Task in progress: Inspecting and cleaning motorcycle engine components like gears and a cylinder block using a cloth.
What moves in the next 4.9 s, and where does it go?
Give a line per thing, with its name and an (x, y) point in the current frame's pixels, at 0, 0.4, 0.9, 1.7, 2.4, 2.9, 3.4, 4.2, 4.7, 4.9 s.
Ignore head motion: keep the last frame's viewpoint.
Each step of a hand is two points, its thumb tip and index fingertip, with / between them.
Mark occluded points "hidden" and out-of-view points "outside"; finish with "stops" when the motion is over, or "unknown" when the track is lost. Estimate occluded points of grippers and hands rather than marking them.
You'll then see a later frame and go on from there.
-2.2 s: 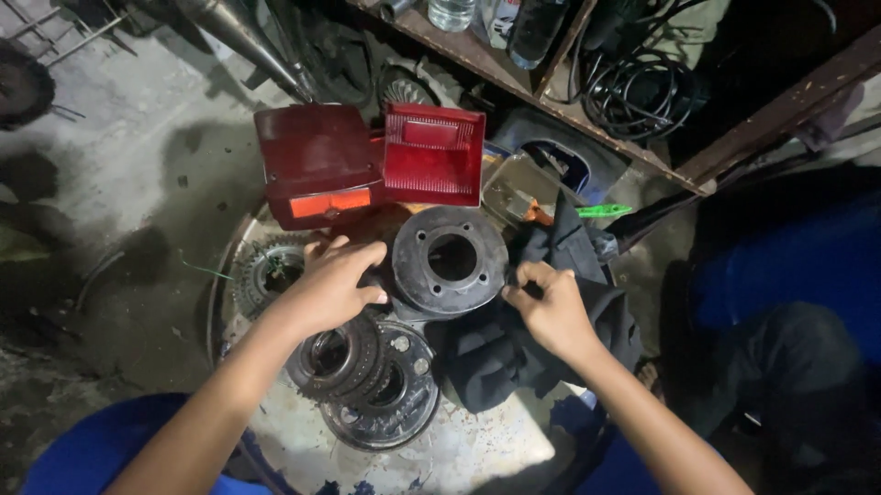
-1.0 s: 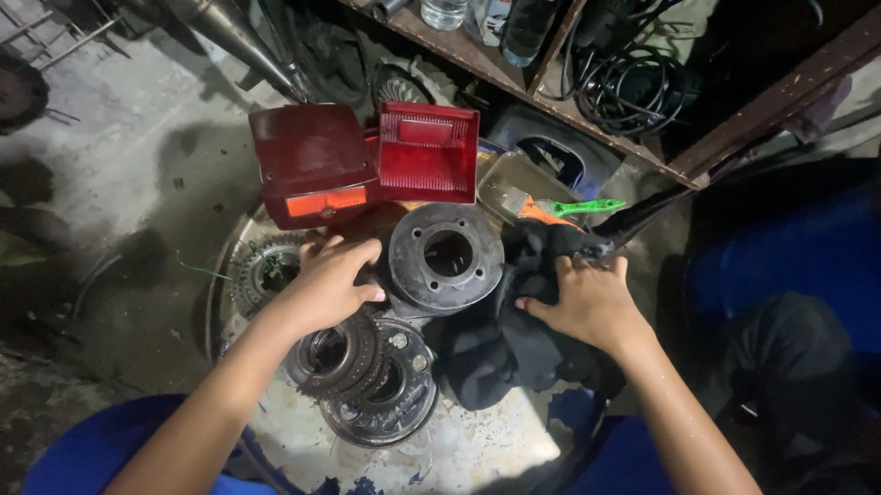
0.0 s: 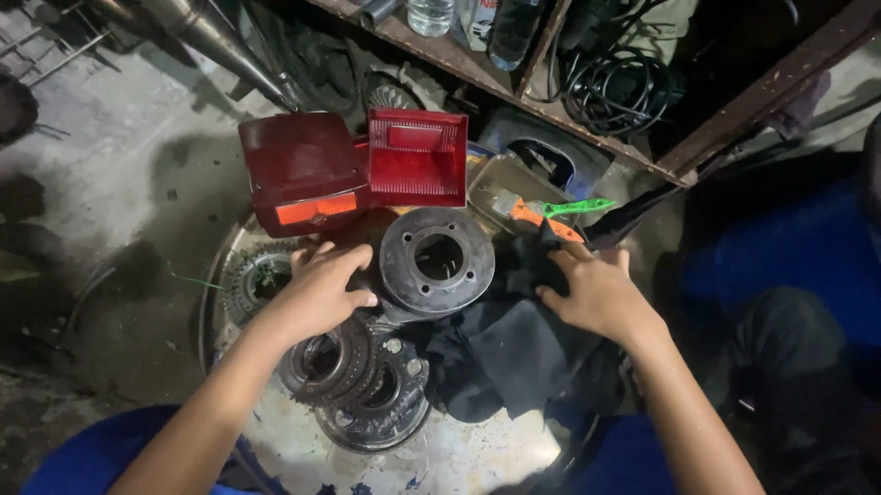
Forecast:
right hand: (543, 294)/(552, 257) (556, 285)/(570, 247) (556, 292)/(557, 255) (562, 279)/(570, 266) (559, 289)/(562, 274) (478, 405)/(482, 352) (521, 343)/(519, 329) (506, 336)/(504, 327) (510, 299)/(511, 294) (501, 292)/(504, 281)

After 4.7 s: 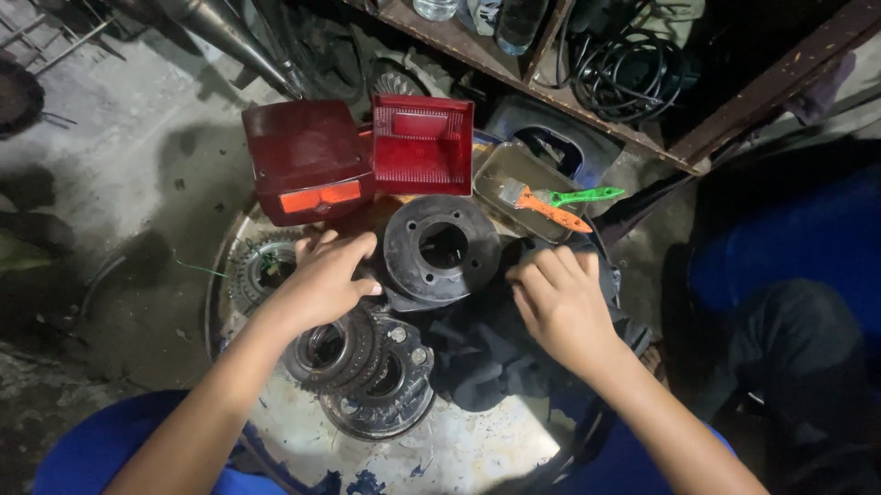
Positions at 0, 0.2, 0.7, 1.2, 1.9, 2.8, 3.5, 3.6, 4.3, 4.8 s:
right hand: (516, 288)/(517, 284) (507, 281)/(510, 271) (495, 280)/(498, 274) (500, 273)/(505, 274) (506, 261)/(510, 264) (516, 309)/(524, 313) (585, 313)/(577, 314) (592, 293)/(576, 282) (559, 280)/(557, 274) (510, 308)/(507, 298)

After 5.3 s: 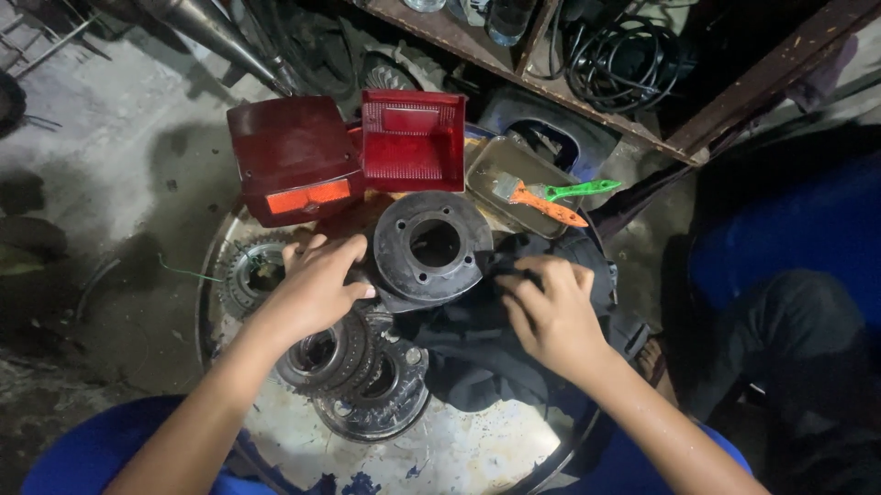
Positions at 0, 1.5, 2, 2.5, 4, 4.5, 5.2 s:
right hand: (511, 296)/(502, 277) (464, 300)/(486, 292) (469, 298)/(489, 294) (479, 300)/(496, 300) (452, 315)/(464, 312) (436, 315)/(446, 317) (451, 320)/(461, 317)

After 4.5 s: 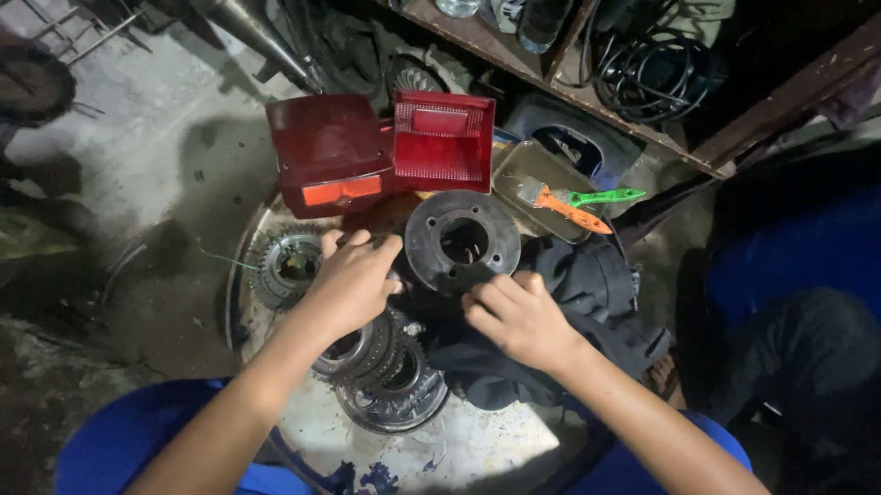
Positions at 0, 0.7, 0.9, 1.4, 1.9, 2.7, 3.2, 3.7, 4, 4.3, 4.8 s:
right hand: (466, 309)/(474, 312) (480, 314)/(488, 312) (480, 315)/(483, 314) (432, 307)/(442, 312) (461, 302)/(469, 314) (492, 304)/(503, 306) (451, 310)/(458, 315) (476, 303)/(484, 312) (500, 303)/(508, 305) (462, 312)/(469, 314) (469, 311)/(471, 312)

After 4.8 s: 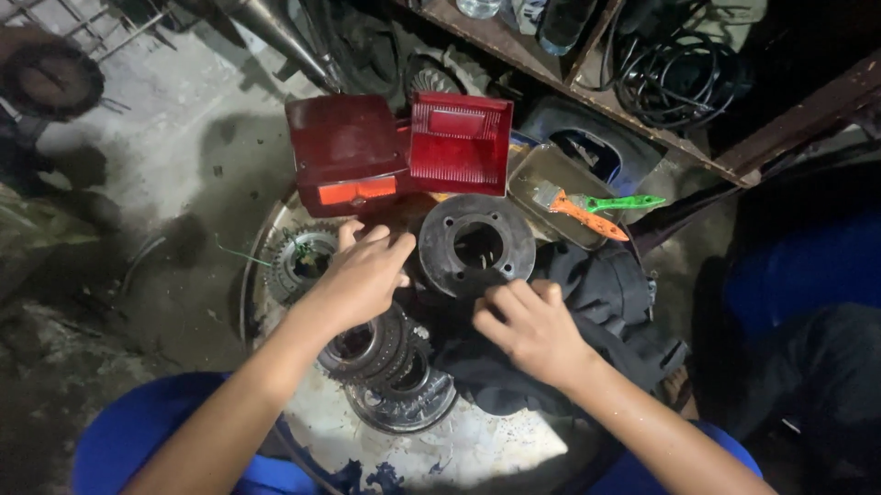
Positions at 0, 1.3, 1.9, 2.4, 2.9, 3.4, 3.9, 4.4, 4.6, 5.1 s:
right hand: (481, 314)/(484, 316) (453, 308)/(461, 311) (507, 307)/(515, 307) (509, 311)/(513, 300) (509, 301)/(515, 297) (508, 295)/(517, 294) (509, 291)/(518, 294) (527, 294)/(519, 276) (531, 293)/(526, 296) (542, 306)/(530, 290)

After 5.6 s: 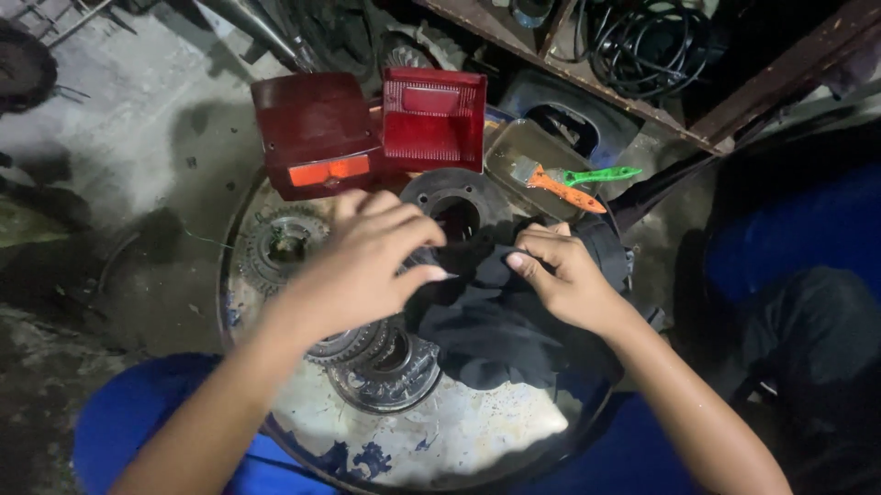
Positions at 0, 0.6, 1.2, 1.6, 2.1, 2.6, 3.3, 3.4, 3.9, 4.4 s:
left hand: (433, 279)/(437, 249) (480, 262)/(479, 267) (472, 245)/(471, 255) (472, 261)/(467, 269) (458, 316)/(453, 326) (382, 249)/(392, 231) (382, 270)/(379, 241) (382, 269)/(380, 241) (383, 268)/(379, 249) (380, 271)/(378, 249)
right hand: (510, 252)/(524, 277) (487, 297)/(515, 242) (525, 266)/(500, 268) (495, 287)/(507, 265) (533, 310)/(503, 287) (487, 274)/(492, 282) (476, 283)/(479, 283) (472, 283)/(478, 286) (458, 284)/(467, 290) (434, 284)/(442, 293)

